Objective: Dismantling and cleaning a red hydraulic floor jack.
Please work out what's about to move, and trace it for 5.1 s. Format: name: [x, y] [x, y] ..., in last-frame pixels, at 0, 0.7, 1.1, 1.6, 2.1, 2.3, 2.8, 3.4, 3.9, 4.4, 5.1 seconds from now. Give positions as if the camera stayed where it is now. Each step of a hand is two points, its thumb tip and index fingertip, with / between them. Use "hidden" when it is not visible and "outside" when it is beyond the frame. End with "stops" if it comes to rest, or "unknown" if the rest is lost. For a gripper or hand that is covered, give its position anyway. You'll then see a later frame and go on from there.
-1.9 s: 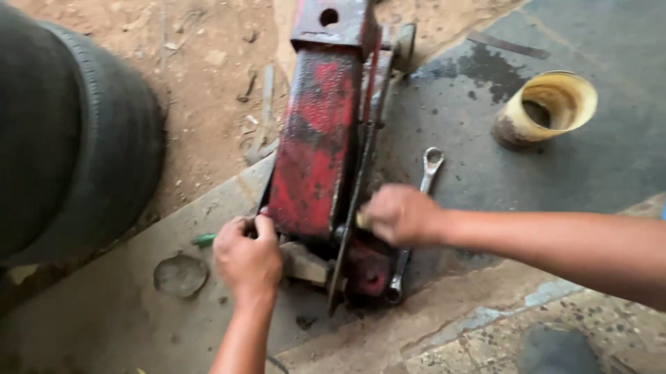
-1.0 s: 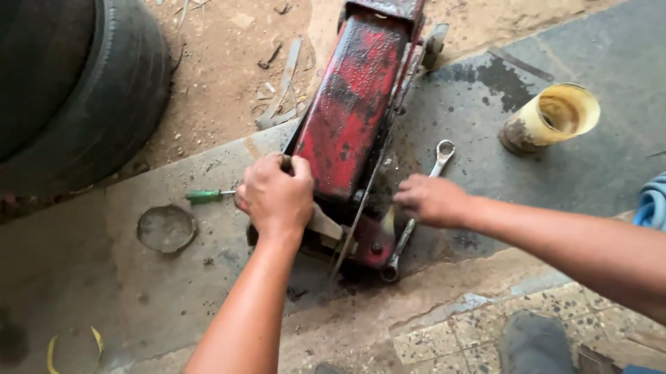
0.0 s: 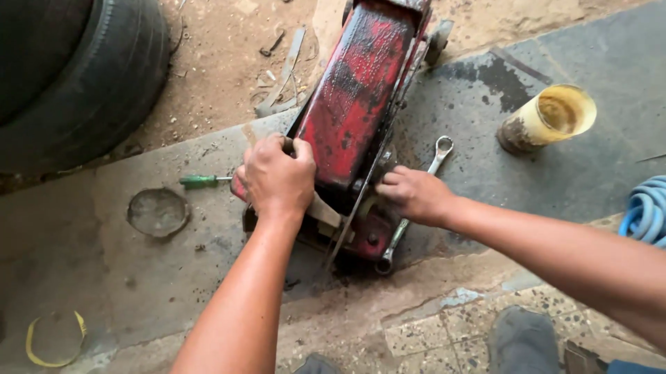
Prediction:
small yellowish scrubbing brush: [370, 204] [387, 178] [456, 158] [557, 71] [560, 78] [561, 81] [564, 88] [370, 179] [389, 169] [376, 197] [356, 218]
left hand: [296, 141]/[290, 150] [296, 139]/[289, 151] [293, 141]/[284, 153] [291, 140]/[282, 153] [299, 134]/[290, 147] [303, 130]/[295, 143] [305, 125]/[297, 138] [304, 122]/[296, 134] [305, 123]/[298, 134] [303, 117]/[296, 130] [295, 114]/[287, 125]
right hand: [389, 215]/[378, 209] [388, 199]/[382, 189] [474, 169]/[460, 152] [560, 74]/[561, 67] [540, 137]/[539, 138] [545, 130]/[534, 130] [571, 88]/[567, 87] [389, 189]/[377, 179] [399, 189]/[382, 177] [393, 198]/[371, 189] [385, 224]/[365, 221]

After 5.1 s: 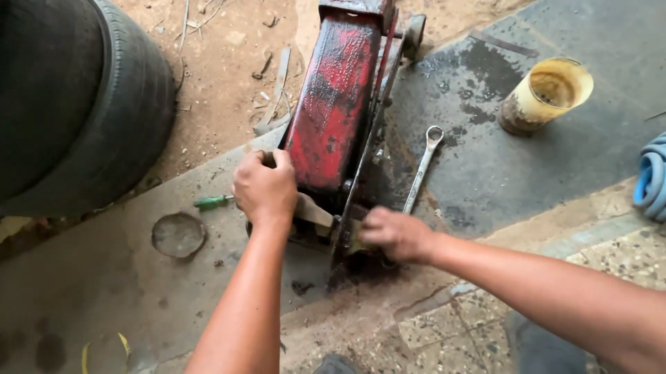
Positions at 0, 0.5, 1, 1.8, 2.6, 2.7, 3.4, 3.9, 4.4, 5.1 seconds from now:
small yellowish scrubbing brush: [357, 238] [366, 207] [382, 221] [405, 213] [378, 233] [388, 223] [390, 213] [364, 216] [350, 252] [362, 225]
left hand: [277, 151]/[273, 162] [277, 153]/[271, 163] [375, 197]/[361, 175] [405, 207]/[390, 208] [328, 209]/[315, 197] [329, 209]/[318, 199] [336, 213]/[325, 208] [319, 203]/[310, 198] stops
right hand: [386, 240]/[365, 240] [389, 204]/[373, 195] [398, 217]/[382, 209] [424, 216]/[409, 203] [413, 232]/[388, 230] [415, 225]/[390, 223] [403, 211]/[392, 198] [366, 207]/[363, 195] [379, 264]/[361, 259] [385, 270]/[371, 264]

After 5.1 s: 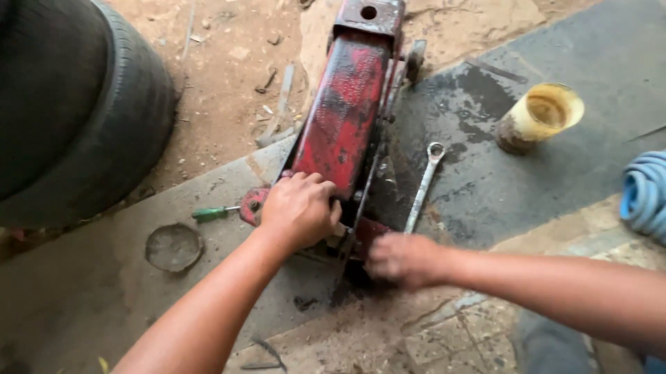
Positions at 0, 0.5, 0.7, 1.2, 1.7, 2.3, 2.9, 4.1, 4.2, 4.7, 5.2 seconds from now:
small yellowish scrubbing brush: [371, 232] [378, 215] [378, 223] [369, 196] [383, 183] [388, 150] [415, 72] [406, 76] [388, 138] [396, 122] [388, 137]
left hand: [335, 203]/[328, 199] [334, 204]/[324, 201] [333, 204]/[323, 198] [335, 198]/[326, 192] [339, 181]/[324, 177] [316, 188]/[307, 188] [301, 197]/[296, 197] [294, 209]/[289, 206] [296, 204]/[290, 201] [301, 203]/[294, 201] [304, 201]/[298, 198]
right hand: [394, 279]/[380, 273] [399, 212]/[388, 203] [394, 228]/[386, 221] [375, 194]/[372, 188] [383, 177]/[381, 175] [394, 133]/[397, 132] [416, 66]/[414, 70] [405, 72]/[403, 72] [391, 143]/[385, 134] [397, 123]/[391, 111] [391, 144]/[390, 130]

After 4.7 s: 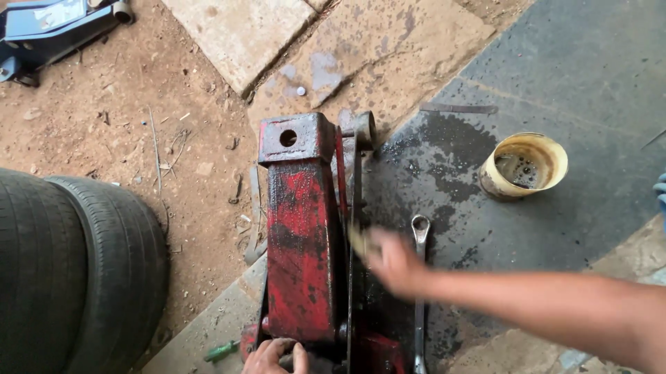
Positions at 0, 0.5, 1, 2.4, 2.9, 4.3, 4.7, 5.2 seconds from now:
small yellowish scrubbing brush: [359, 243] [364, 241] [493, 150] [370, 181] [353, 174] [353, 209] [316, 287] [311, 304]
left hand: [298, 345]/[291, 343] [297, 347]/[291, 345] [304, 341]/[298, 337] [307, 334]/[301, 333] [308, 334]/[300, 333] [307, 334]/[300, 331] [306, 331]/[297, 324] [309, 328]/[303, 332]
right hand: [359, 248]/[351, 228] [368, 249]/[364, 231] [503, 158]/[500, 154] [368, 190]/[369, 190] [348, 176]/[359, 188] [356, 207]/[364, 203] [318, 291]/[322, 286] [330, 324]/[317, 319]

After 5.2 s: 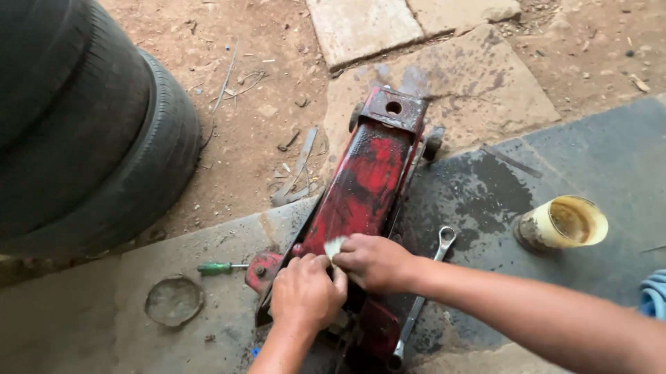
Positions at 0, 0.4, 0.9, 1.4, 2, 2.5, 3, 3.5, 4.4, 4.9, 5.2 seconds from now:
small yellowish scrubbing brush: [336, 250] [407, 149] [420, 149] [420, 146] [395, 221] [390, 241] [383, 243] [434, 119] [429, 112] [440, 106] [402, 89]
left hand: [338, 266]/[326, 270] [336, 269]/[326, 266] [334, 267]/[324, 266] [331, 269]/[321, 269] [331, 269]/[323, 265] [326, 272]/[321, 268] [326, 271]/[320, 268] [327, 277]/[323, 273] [322, 278]/[318, 274] [325, 275]/[321, 270] [331, 277]/[325, 270]
right hand: [347, 275]/[337, 266] [412, 153]/[413, 154] [426, 147]/[422, 147] [419, 141]/[414, 146] [392, 221]/[388, 215] [391, 221]/[391, 230] [394, 230]/[389, 224] [441, 123]/[437, 114] [431, 121]/[431, 108] [440, 110]/[442, 97] [398, 98]/[406, 91]

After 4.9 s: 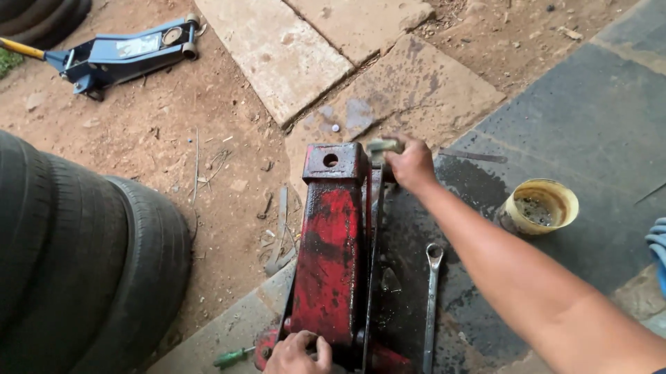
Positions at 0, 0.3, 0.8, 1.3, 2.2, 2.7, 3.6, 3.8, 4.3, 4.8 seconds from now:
small yellowish scrubbing brush: [382, 149] [341, 144] [341, 154] [319, 144] [307, 224] [325, 285] [346, 214] [346, 288] [323, 185] [320, 265]
left hand: [317, 339]/[312, 335] [322, 340]/[315, 334] [328, 344]/[320, 338] [332, 342]/[321, 336] [324, 338]/[318, 344] [324, 339]/[318, 344] [321, 339]/[319, 345] [322, 341]/[319, 346] [324, 344]/[323, 347] outside/[315, 366]
right hand: [382, 153]/[381, 140] [338, 154]/[346, 144] [341, 161]/[344, 149] [324, 162]/[323, 148] [314, 236]/[311, 231] [333, 278]/[331, 274] [343, 224]/[346, 206] [356, 276]/[350, 269] [321, 205]/[322, 204] [315, 250]/[316, 245]

